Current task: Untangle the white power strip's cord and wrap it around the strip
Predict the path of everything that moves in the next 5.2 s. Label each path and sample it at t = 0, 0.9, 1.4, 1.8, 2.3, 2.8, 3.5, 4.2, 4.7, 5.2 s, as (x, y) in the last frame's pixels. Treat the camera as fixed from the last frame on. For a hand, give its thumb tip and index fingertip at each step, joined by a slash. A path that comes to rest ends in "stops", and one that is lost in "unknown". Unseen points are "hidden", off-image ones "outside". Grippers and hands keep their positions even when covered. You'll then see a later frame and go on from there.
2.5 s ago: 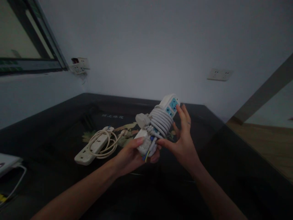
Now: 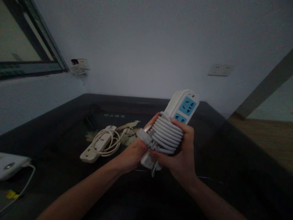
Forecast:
white power strip with blue sockets and wrapped cord: (169, 130) (170, 128) (160, 130) (158, 128) (169, 142) (174, 144) (163, 173) (169, 142) (174, 139) (208, 143)
left hand: (143, 141)/(158, 119) (150, 142)/(155, 118) (158, 138)/(158, 124) (157, 134)/(157, 123) (171, 157)/(168, 135) (169, 148)/(172, 143) (156, 175)/(157, 173) (171, 155)/(168, 147) (168, 155)/(168, 146) (166, 159)/(170, 152)
right hand: (151, 149)/(170, 123) (155, 156)/(176, 111) (150, 148)/(164, 108) (174, 126)/(178, 108) (164, 170)/(178, 139) (176, 167)/(182, 141) (188, 185)/(170, 158) (173, 163)/(171, 158) (180, 159)/(175, 161) (216, 156)/(214, 162)

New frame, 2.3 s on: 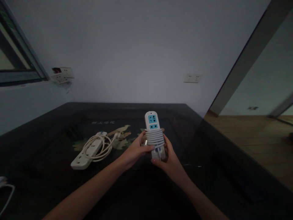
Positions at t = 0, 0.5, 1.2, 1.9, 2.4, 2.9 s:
white power strip with blue sockets and wrapped cord: (154, 136) (159, 139) (152, 163) (155, 137) (159, 134) (185, 135)
left hand: (156, 146)/(153, 131) (154, 141)/(157, 137) (147, 165)/(147, 165) (157, 146)/(155, 142) (155, 148)/(155, 141) (154, 153)/(157, 147)
right hand: (152, 159)/(161, 133) (162, 156)/(165, 135) (172, 169)/(157, 150) (159, 152)/(158, 151) (163, 148)/(161, 152) (191, 143)/(191, 149)

